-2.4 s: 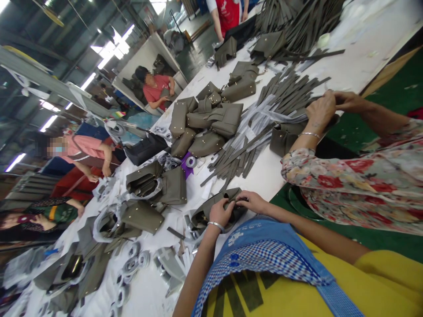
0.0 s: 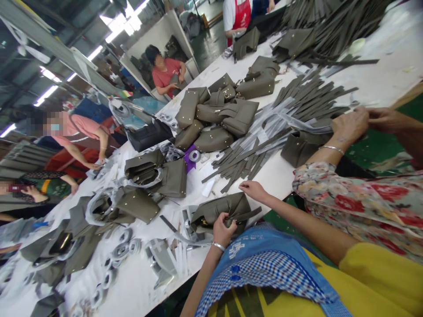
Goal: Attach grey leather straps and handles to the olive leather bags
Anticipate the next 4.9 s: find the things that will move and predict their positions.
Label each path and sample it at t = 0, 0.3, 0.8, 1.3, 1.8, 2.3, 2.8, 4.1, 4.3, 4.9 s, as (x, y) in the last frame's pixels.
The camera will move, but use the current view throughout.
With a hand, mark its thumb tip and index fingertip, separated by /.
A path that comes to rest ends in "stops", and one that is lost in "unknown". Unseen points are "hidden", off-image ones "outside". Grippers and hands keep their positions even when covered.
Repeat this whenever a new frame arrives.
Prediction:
olive leather bag: (219, 214) (220, 215) (220, 215) (219, 210) (218, 210) (220, 210) (221, 208) (209, 222) stops
grey leather strap with plastic wrap: (197, 242) (197, 243) (196, 243) (195, 239) (194, 239) (195, 238) (192, 238) (201, 203) (204, 207) (204, 220)
small white hand tool: (210, 186) (210, 186) (210, 186) (252, 195) (242, 200) (237, 209) (245, 180) hidden hidden hidden
left hand: (234, 221)/(232, 219) (236, 227)/(234, 223) (235, 222)/(233, 217) (232, 208)/(230, 206) (232, 208)/(230, 207) (231, 210)/(231, 208) (222, 206)/(226, 204) (205, 205)/(214, 201) (185, 217)/(205, 203) (113, 234)/(124, 225)
right hand: (241, 187)/(240, 189) (223, 196)/(222, 195) (221, 189)/(214, 182) (245, 201)/(247, 205) (238, 205)/(242, 210) (236, 213)/(236, 213) (239, 188)/(240, 192) (167, 193)/(169, 194) (168, 208)/(169, 205) (205, 203)/(196, 192)

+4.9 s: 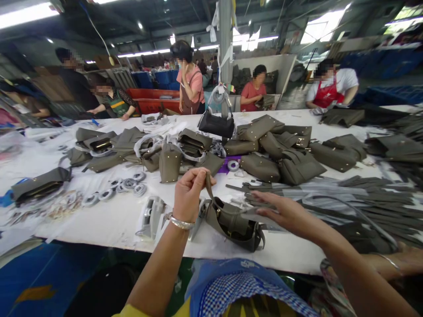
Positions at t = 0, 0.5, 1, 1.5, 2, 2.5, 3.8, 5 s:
olive leather bag: (234, 225) (234, 225) (234, 225) (232, 224) (229, 219) (224, 217) (223, 219) (229, 219)
grey leather strap with plastic wrap: (264, 220) (263, 257) (260, 212) (283, 219) (307, 202) (295, 207) (265, 224) (261, 212)
left hand: (206, 173)/(209, 173) (160, 151)/(167, 152) (184, 159)/(193, 158) (205, 208)/(206, 204) (198, 205)/(197, 202) (204, 196)/(205, 191) (221, 202)/(224, 200) (233, 202)/(236, 201)
right hand: (258, 208)/(249, 193) (252, 239)/(244, 252) (242, 210)/(235, 202) (279, 183)/(272, 178) (331, 162)/(318, 155) (280, 167)/(274, 165) (217, 195)/(218, 189) (237, 193)/(235, 192)

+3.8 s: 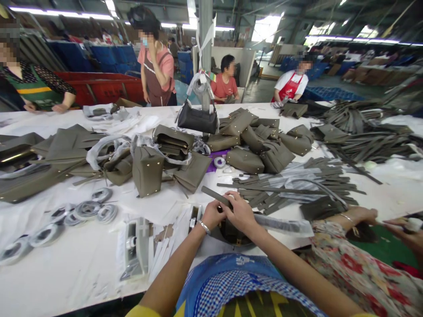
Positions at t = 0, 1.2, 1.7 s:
grey leather strap with plastic wrap: (284, 226) (272, 213) (272, 210)
left hand: (228, 210)/(230, 207) (239, 207)/(240, 204) (237, 205)/(239, 196)
right hand: (224, 204)/(222, 196) (247, 199)/(241, 196) (247, 198)/(241, 196)

